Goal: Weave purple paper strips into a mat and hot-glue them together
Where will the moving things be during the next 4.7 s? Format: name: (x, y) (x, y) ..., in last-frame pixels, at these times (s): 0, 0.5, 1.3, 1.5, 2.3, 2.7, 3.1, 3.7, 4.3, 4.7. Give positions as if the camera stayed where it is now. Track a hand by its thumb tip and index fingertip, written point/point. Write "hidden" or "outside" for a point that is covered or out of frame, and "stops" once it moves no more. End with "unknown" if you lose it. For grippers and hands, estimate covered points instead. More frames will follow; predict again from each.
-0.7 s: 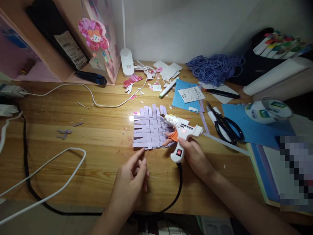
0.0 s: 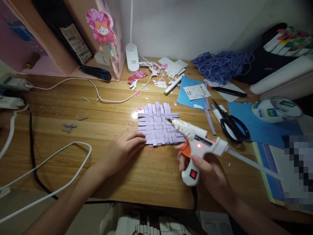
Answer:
white and orange hot glue gun: (199, 145) (178, 171) (175, 168) (175, 170) (186, 174) (188, 173) (198, 177) (219, 189) (232, 197) (245, 200)
left hand: (142, 144)/(147, 142) (145, 140)/(145, 143) (144, 141)/(146, 142) (144, 143)/(147, 143) (139, 151)/(148, 143) (141, 153)/(150, 145) (140, 152)/(151, 145) (143, 149)/(152, 143) (138, 135)/(146, 117) (152, 144)/(155, 141)
right hand: (189, 152)/(176, 152) (168, 180)/(166, 179) (165, 174)/(167, 187) (164, 174)/(163, 174) (178, 177)/(170, 178) (180, 177)/(171, 177) (189, 183)/(176, 179) (210, 193)/(189, 184) (220, 199)/(196, 187) (233, 202)/(207, 189)

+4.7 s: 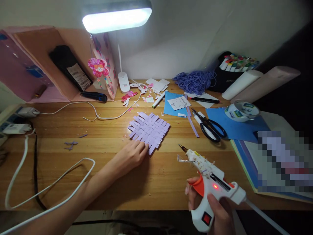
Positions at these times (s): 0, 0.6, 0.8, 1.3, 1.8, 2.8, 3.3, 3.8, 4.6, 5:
white and orange hot glue gun: (215, 185) (212, 182) (205, 180) (189, 162) (181, 156) (186, 159) (195, 162) (205, 165) (189, 161) (180, 158)
left hand: (145, 152)/(148, 149) (148, 148)/(153, 138) (151, 142)/(153, 139) (157, 141)/(157, 143) (157, 139)/(158, 140) (157, 142)/(159, 143) (155, 148)/(155, 148) (153, 152)/(160, 143) (153, 147)/(154, 145) (152, 137)/(150, 142)
right hand: (206, 188)/(190, 183) (202, 184)/(187, 181) (197, 182)/(183, 180) (183, 166)/(176, 174) (175, 159)/(173, 168) (182, 161)/(174, 166) unknown

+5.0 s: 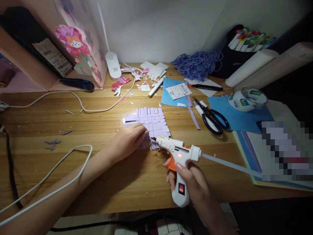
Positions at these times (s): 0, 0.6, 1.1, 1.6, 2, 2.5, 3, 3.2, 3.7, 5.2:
white and orange hot glue gun: (180, 156) (171, 151) (171, 152) (175, 158) (190, 165) (193, 168) (184, 164) (174, 161) (187, 155) hidden
woven purple paper mat: (148, 128) (147, 127) (147, 127) (147, 128) (147, 128) (147, 128) (147, 128) (147, 128) (145, 127) (130, 166)
left hand: (148, 133)/(146, 137) (148, 129)/(146, 134) (147, 130)/(145, 135) (148, 142)/(148, 142) (149, 154)/(149, 145) (144, 158)/(149, 152) (138, 151)/(142, 142) (137, 142)/(139, 142) (136, 136)/(138, 138) (129, 130)/(127, 136)
right hand: (175, 160)/(167, 165) (165, 156)/(162, 166) (165, 156)/(164, 169) (170, 163)/(163, 168) (181, 168)/(173, 172) (184, 171)/(173, 173) (176, 169)/(166, 171) (169, 165)/(162, 169) (180, 163)/(170, 167) unknown

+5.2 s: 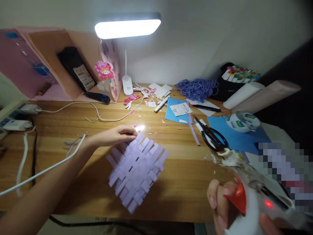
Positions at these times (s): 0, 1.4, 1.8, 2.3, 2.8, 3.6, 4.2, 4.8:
white and orange hot glue gun: hidden (191, 174) (188, 172) (186, 171) (187, 172) (201, 170) (206, 171) (196, 190)
woven purple paper mat: (137, 170) (144, 161) stops
left hand: (138, 138)/(136, 143) (153, 158)/(154, 164) (151, 156)/(153, 162) (151, 156)/(153, 162) (153, 156)/(152, 161) (160, 163)/(159, 165) (159, 174)/(158, 164) (152, 164)/(152, 165)

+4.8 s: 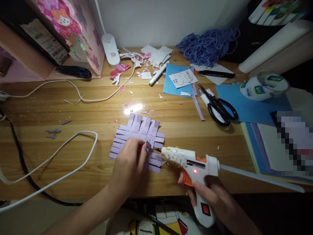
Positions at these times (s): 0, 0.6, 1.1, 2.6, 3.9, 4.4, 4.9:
white and orange hot glue gun: (195, 170) (185, 164) (188, 166) (217, 169) (186, 177) (188, 178) (208, 177)
left hand: (145, 146)/(146, 148) (142, 145)/(143, 149) (146, 147)/(149, 149) (155, 172)/(153, 158) (139, 159)/(141, 163) (145, 162)/(148, 163) (152, 173)/(156, 164)
right hand: (191, 177)/(180, 180) (181, 169)/(179, 183) (183, 173)/(177, 177) (216, 180)/(198, 176) (180, 186)/(182, 200) (184, 186)/(179, 192) (204, 183)/(188, 189)

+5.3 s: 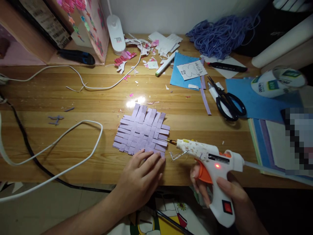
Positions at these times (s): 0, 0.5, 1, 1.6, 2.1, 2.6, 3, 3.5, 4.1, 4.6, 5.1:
white and orange hot glue gun: (217, 164) (185, 160) (187, 146) (226, 174) (255, 183) (240, 168) (209, 160) (173, 160) (168, 157) (170, 159) (186, 166)
woven purple paper mat: (142, 134) (135, 135) (138, 140) (112, 118) (145, 134) (145, 120) (145, 123) stops
left hand: (158, 172)/(167, 160) (162, 192)/(158, 165) (118, 128)/(118, 118) (95, 104)/(93, 110) (161, 165)/(164, 144) (152, 145)/(150, 127) (143, 143)/(141, 140) (141, 128)/(137, 131) (141, 129)/(137, 133) (136, 142)/(140, 142) (137, 151)/(142, 144)
right hand: (213, 174)/(194, 176) (171, 172)/(166, 174) (172, 155)/(154, 156) (216, 183)/(187, 163) (247, 194)/(213, 169) (233, 176)/(203, 158) (200, 166)/(181, 156) (164, 164)/(160, 172) (160, 161)/(158, 173) (161, 164)/(156, 168) (175, 170)/(167, 171)

